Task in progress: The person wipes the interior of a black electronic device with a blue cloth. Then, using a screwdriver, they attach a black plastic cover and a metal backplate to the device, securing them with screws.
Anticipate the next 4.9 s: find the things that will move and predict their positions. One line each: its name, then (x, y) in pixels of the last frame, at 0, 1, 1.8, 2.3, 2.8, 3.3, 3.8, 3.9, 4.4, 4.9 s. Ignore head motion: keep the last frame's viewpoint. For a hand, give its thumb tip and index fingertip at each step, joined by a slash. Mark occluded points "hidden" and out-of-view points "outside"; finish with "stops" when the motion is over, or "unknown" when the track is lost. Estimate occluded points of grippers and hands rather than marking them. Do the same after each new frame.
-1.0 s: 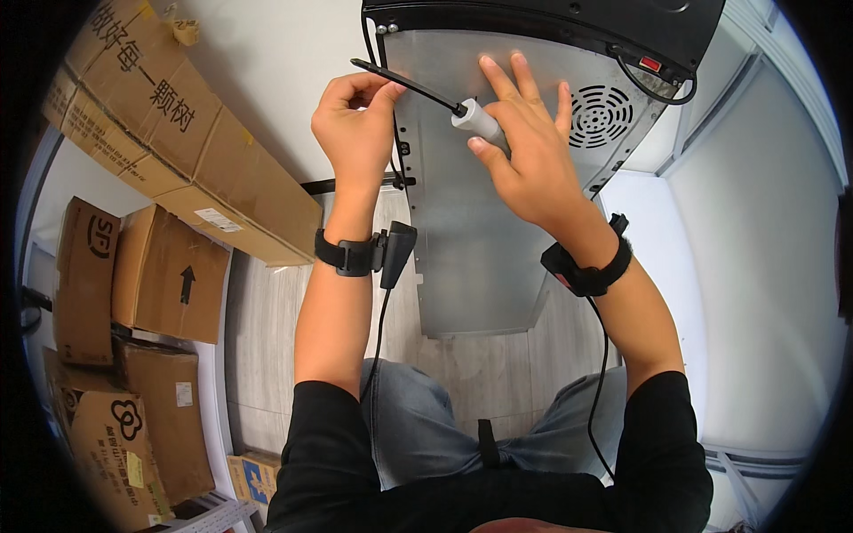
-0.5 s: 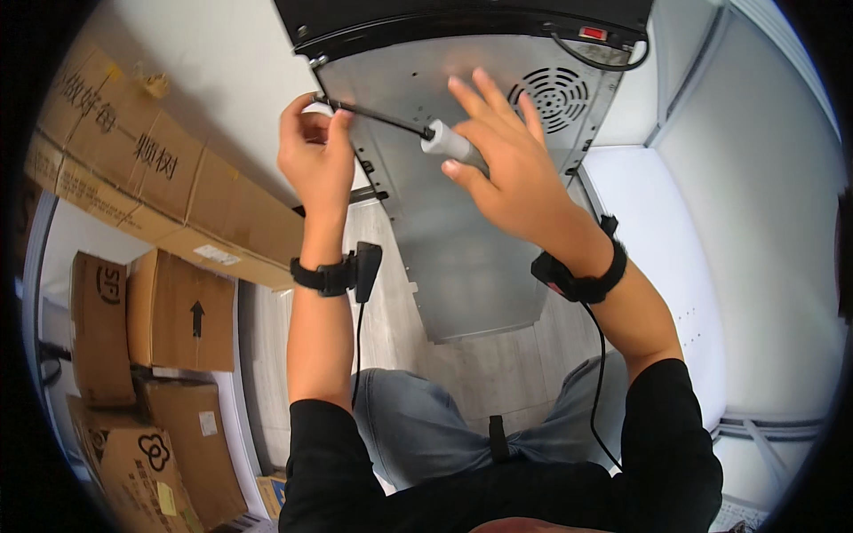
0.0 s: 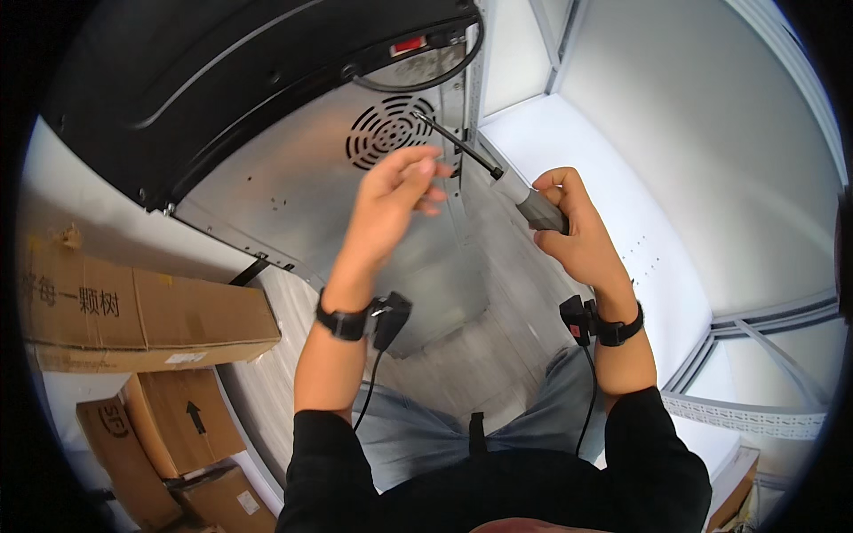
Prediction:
gray and white screwdriver: (514, 191) (543, 182) (551, 170) (551, 167) (543, 174) (540, 171) (532, 171) (532, 174) (534, 176) (410, 270)
small metal screw: (416, 115) (462, 90) (467, 87) (462, 84) (464, 85) (459, 85) (459, 85) (458, 87) hidden hidden
left hand: (420, 158)/(431, 151) (476, 102)/(488, 92) (478, 96)/(491, 98) (480, 100)/(489, 98) (479, 99)/(490, 100) (475, 100)/(483, 100) (462, 95)/(479, 98) (458, 94)/(479, 97) (448, 92)/(474, 95) (315, 185)/(356, 164)
right hand: (532, 228)/(536, 189) (556, 229)/(572, 189) (577, 228)/(634, 193) (575, 226)/(635, 190) (559, 232)/(624, 195) (557, 228)/(616, 183) (551, 224)/(607, 183) (549, 224)/(590, 187) (552, 232)/(575, 206) (447, 338)/(454, 302)

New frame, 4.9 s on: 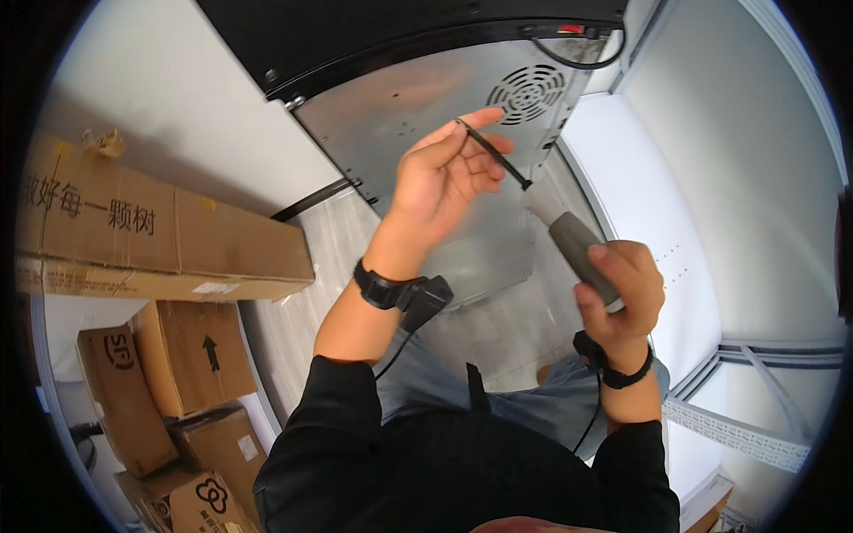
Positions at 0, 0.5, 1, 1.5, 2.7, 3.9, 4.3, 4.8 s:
gray and white screwdriver: (550, 219) (381, 260) (379, 254) (374, 247) (369, 255) (374, 233) (384, 250) (738, 260)
small metal screw: (457, 120) (324, 140) (324, 138) (324, 143) (325, 140) hidden hidden hidden
left hand: (455, 122)/(497, 114) (328, 151)/(368, 128) (328, 146)/(367, 126) (331, 147)/(348, 148) (333, 155)/(347, 152) (325, 133)/(340, 142) (320, 132)/(342, 133) (612, 229)/(616, 232)
right hand: (565, 286)/(592, 252) (387, 340)/(383, 319) (376, 343)/(381, 309) (379, 332)/(359, 323) (367, 346)/(362, 317) (405, 318)/(379, 298) (426, 347)/(411, 328) (743, 287)/(741, 273)

